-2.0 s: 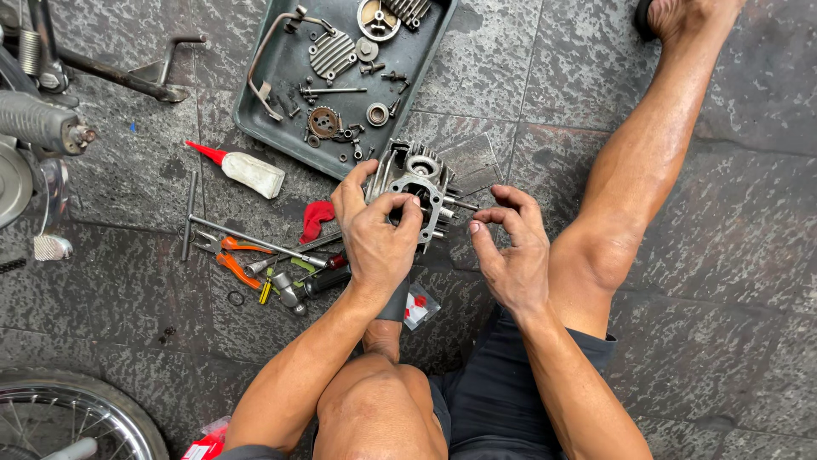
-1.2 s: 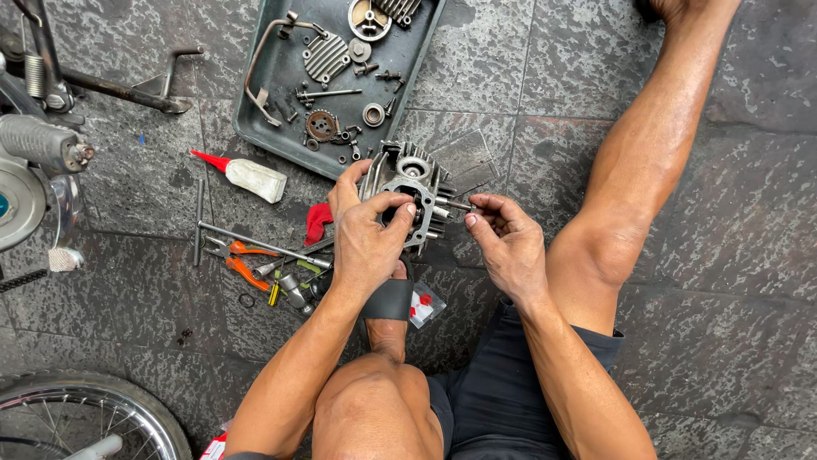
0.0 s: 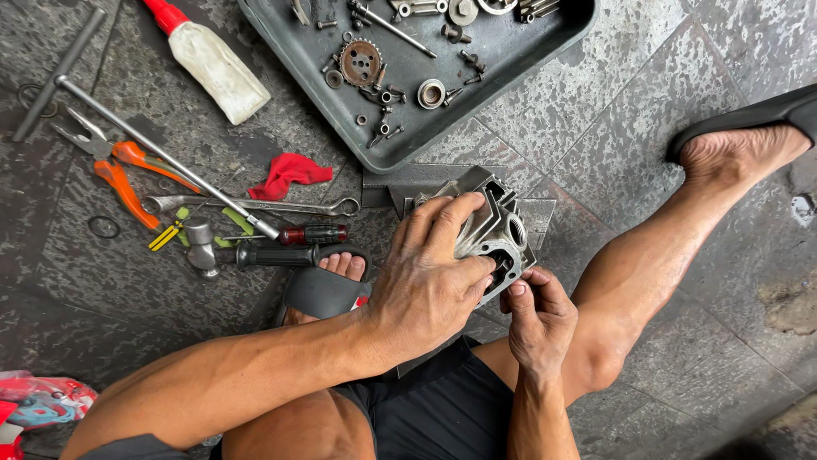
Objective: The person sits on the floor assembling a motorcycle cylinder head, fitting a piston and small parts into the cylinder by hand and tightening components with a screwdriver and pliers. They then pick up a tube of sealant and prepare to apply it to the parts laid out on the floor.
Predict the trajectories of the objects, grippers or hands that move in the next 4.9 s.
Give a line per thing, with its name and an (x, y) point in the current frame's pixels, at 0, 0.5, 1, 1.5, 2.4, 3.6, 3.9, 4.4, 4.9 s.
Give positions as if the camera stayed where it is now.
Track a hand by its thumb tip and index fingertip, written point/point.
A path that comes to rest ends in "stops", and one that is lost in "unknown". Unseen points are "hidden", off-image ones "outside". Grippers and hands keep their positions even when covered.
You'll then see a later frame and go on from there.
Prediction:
left hand: (488, 284)/(487, 265) (491, 279)/(490, 256) (462, 281)/(483, 249) (460, 299)/(453, 264) (464, 294)/(448, 280) (462, 307)/(451, 276) (462, 307)/(452, 276) (454, 303)/(455, 271) (456, 302)/(456, 271)
right hand: (517, 283)/(517, 274) (521, 276)/(516, 266) (466, 310)/(471, 295) (467, 306)/(471, 290) (500, 276)/(508, 259) (495, 276)/(491, 247) (515, 285)/(513, 266) (466, 299)/(460, 282) (466, 295)/(459, 280)

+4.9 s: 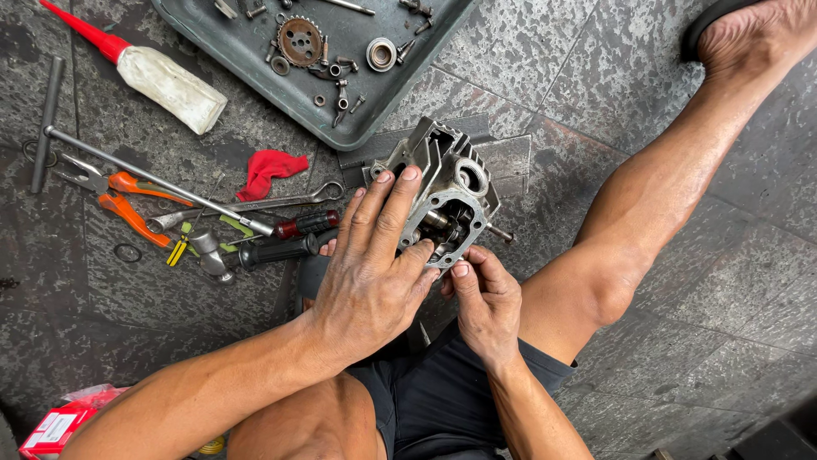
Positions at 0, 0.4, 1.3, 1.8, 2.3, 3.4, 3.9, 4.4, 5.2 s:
left hand: (433, 273)/(428, 242) (436, 272)/(432, 241) (435, 275)/(430, 247) (436, 274)/(429, 243) (442, 277)/(430, 241) (458, 246)/(435, 228) (351, 218)/(342, 219) (328, 211)/(322, 206) (457, 250)/(424, 230)
right hand: (457, 265)/(450, 251) (459, 257)/(444, 256) (459, 259)/(445, 256) (460, 258)/(447, 265) (485, 260)/(472, 256) (527, 189)/(513, 186) unknown

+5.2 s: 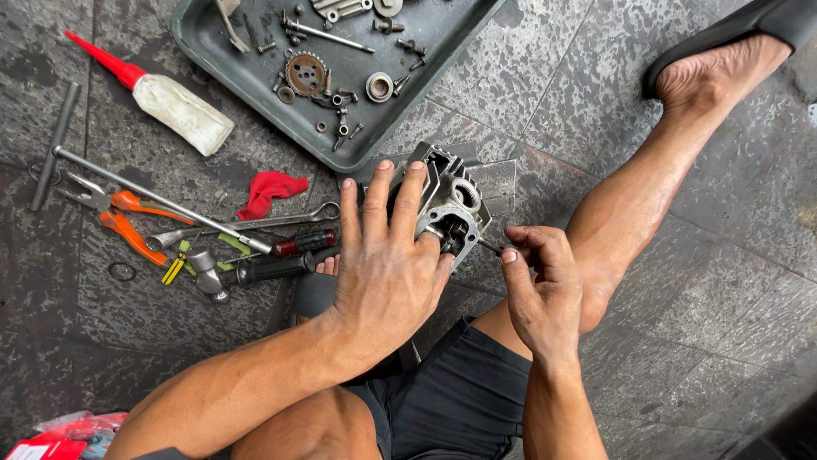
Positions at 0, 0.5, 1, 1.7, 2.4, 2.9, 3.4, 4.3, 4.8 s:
finned metal cylinder head: (444, 204) (443, 203) (444, 205) (440, 200) (440, 200) (438, 201) (442, 203) (438, 189) (427, 213)
long steel bolt with shaft: (493, 249) (490, 248) (485, 244) (505, 243) (511, 247) (507, 246) (503, 246) hidden hidden
left hand: (451, 262)/(420, 244) (446, 259)/(425, 248) (452, 257)/(430, 257) (452, 257)/(439, 246) (458, 257)/(442, 248) (455, 261)/(441, 249) (450, 258)/(439, 250) (453, 253)/(435, 253) (337, 142)/(332, 134)
right hand: (509, 253)/(511, 234) (498, 259)/(499, 241) (491, 247)/(498, 221) (507, 253)/(507, 234) (514, 252)/(508, 241) (514, 250)/(506, 246) (518, 243)/(517, 222) (491, 253)/(458, 224) (480, 254)/(455, 219)

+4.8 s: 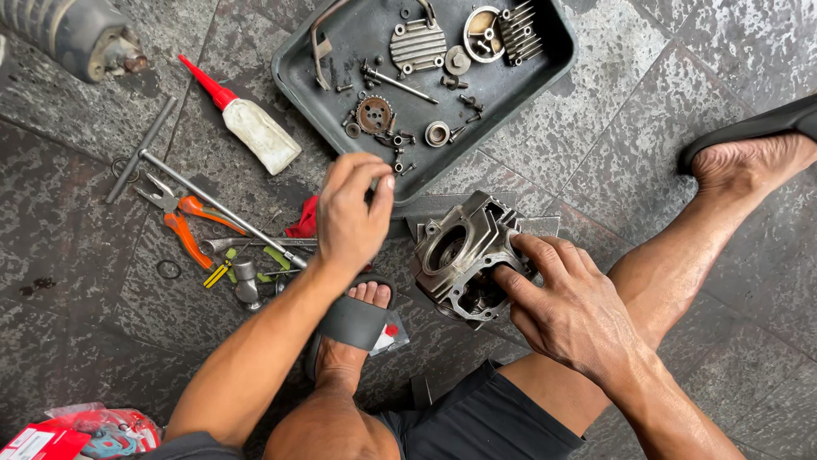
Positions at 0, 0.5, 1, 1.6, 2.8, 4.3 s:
small metal rocker arm: (397, 162) (405, 190) (416, 225) (413, 244) (453, 262) hidden
left hand: (396, 183)/(392, 175) (400, 164)/(389, 156) (402, 230)/(428, 219) (395, 244)/(433, 235) (458, 281)/(458, 259) (482, 274)/(472, 269)
right hand: (518, 305)/(499, 268) (514, 303)/(498, 271) (510, 303)/(497, 266) (508, 302)/(495, 268) (506, 304)/(494, 271) (508, 288)/(491, 264)

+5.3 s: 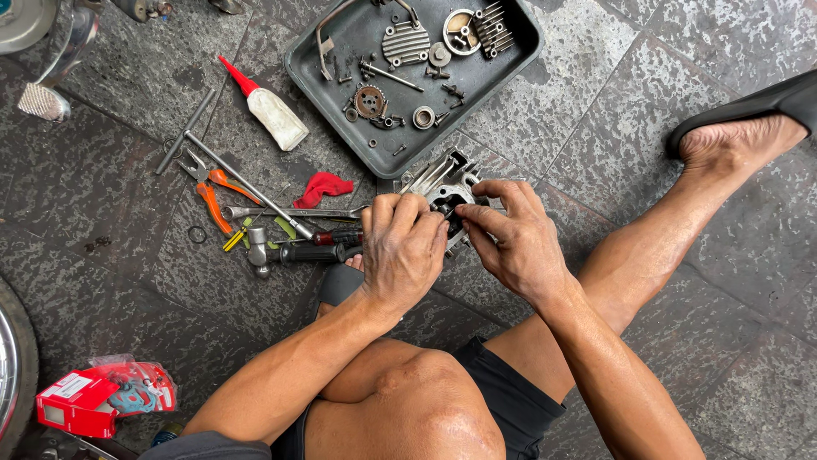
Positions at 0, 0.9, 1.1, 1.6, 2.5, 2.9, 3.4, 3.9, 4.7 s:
finned metal cylinder head: (439, 194) (443, 198) (445, 197) (446, 196) (445, 228) stops
long steel bolt with shaft: hidden (487, 240) (487, 240) (487, 240) (492, 257) (500, 264) stops
left hand: (448, 229)/(442, 220) (449, 225)/(443, 223) (452, 223)/(446, 222) (454, 227)/(449, 220) (477, 189)/(471, 187) (478, 191)/(483, 188) (476, 192)/(479, 189) (475, 193)/(482, 194) (476, 194)/(483, 194)
right hand: (466, 225)/(458, 207) (489, 210)/(484, 195) (490, 212)/(484, 198) (488, 215)/(483, 200) (496, 278)/(501, 258) (500, 277)/(504, 263) (504, 275)/(503, 266) (508, 273)/(499, 267) (490, 269)/(495, 259)

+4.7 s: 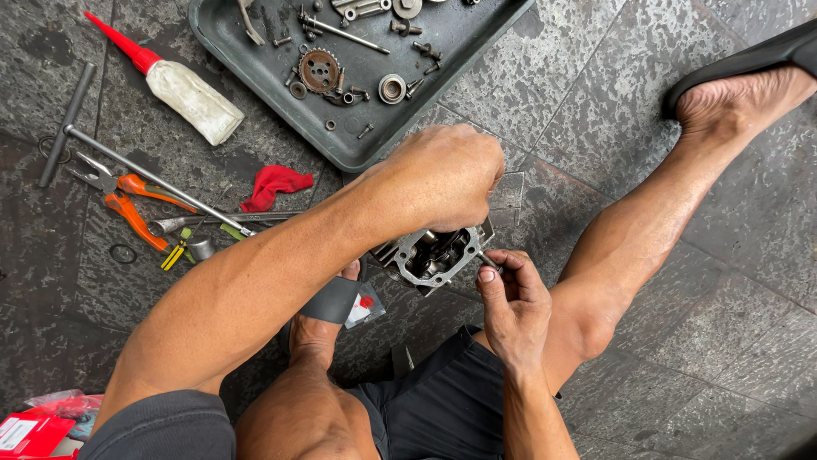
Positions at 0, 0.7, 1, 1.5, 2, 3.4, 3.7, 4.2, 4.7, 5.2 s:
finned metal cylinder head: (431, 240) (428, 241) (431, 240) (435, 216) stops
long steel bolt with shaft: (488, 262) (483, 258) (483, 257) (478, 258) (473, 252) (491, 254) (493, 255) (495, 255) (492, 263) (492, 263)
left hand: (468, 194)/(475, 193) (468, 197)/(471, 194) (473, 198)/(472, 193) (417, 279)/(410, 260) (419, 279)/(402, 255) (435, 277)/(417, 271) stops
right hand: (483, 270)/(486, 256) (484, 265)/(482, 258) (484, 264)/(482, 259) (478, 265)/(478, 257) (475, 259)/(474, 252) (494, 261)/(492, 255) (497, 262)/(495, 255) (498, 262)/(494, 257) (508, 218)/(505, 200) (485, 206)/(484, 193)

